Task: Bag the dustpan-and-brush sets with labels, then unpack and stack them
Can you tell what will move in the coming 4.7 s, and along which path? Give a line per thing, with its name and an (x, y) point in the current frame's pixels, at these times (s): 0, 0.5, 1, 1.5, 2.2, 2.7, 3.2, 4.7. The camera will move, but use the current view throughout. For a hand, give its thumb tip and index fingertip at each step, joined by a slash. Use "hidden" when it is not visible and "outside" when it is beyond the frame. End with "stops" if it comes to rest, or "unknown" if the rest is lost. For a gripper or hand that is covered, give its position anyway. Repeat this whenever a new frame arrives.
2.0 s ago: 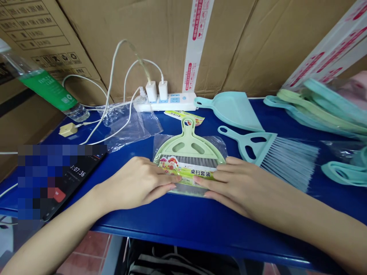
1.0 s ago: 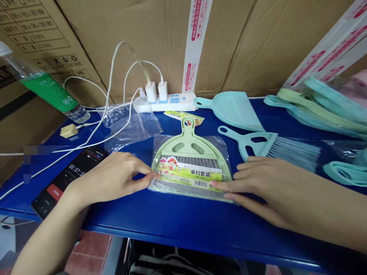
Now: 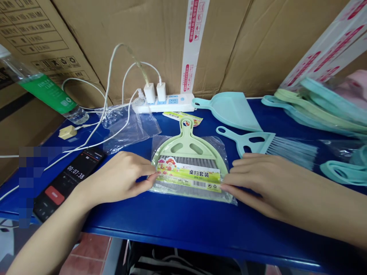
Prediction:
left hand: (158, 174)/(148, 186) (169, 178)/(159, 181) (170, 185)/(163, 187) (175, 189)/(182, 179) (175, 191)/(184, 179) (175, 190)/(181, 181) (176, 191)/(182, 181) (175, 187)/(182, 181)
right hand: (222, 181)/(230, 197) (216, 188)/(224, 200) (196, 198)/(187, 183) (198, 193)/(188, 184) (200, 188)/(197, 189) (198, 189)/(190, 184) (198, 188)/(193, 185) (200, 186)/(193, 186)

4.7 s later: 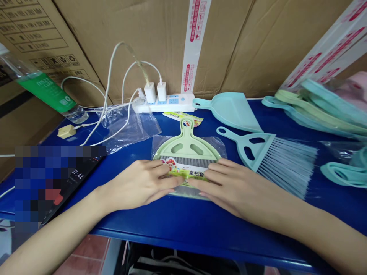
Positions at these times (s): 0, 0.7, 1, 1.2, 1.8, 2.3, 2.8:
right hand: (201, 187)/(193, 187) (206, 184)/(204, 191) (200, 186)/(196, 186) (198, 188)/(194, 187) (200, 188)/(197, 188) (200, 189)/(192, 184) (207, 184)/(200, 189)

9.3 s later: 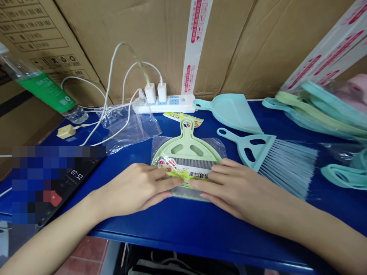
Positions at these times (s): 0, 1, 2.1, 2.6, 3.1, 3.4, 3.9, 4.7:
bagged green dustpan-and-brush set: (188, 160) (189, 160) (188, 161) (188, 161) (188, 162) (189, 163) (196, 160) (196, 161)
left hand: (174, 192)/(182, 183) (171, 189)/(182, 183) (168, 185)/(179, 184) (159, 184)/(175, 184) (156, 183)/(168, 185) (154, 183)/(164, 184) (161, 180)/(172, 185) (156, 175)/(158, 183)
right hand: (202, 188)/(195, 190) (206, 186)/(197, 189) (221, 185)/(201, 191) (228, 185)/(207, 192) (232, 184)/(213, 190) (239, 182)/(217, 191) (250, 177)/(228, 185) (246, 173)/(229, 185)

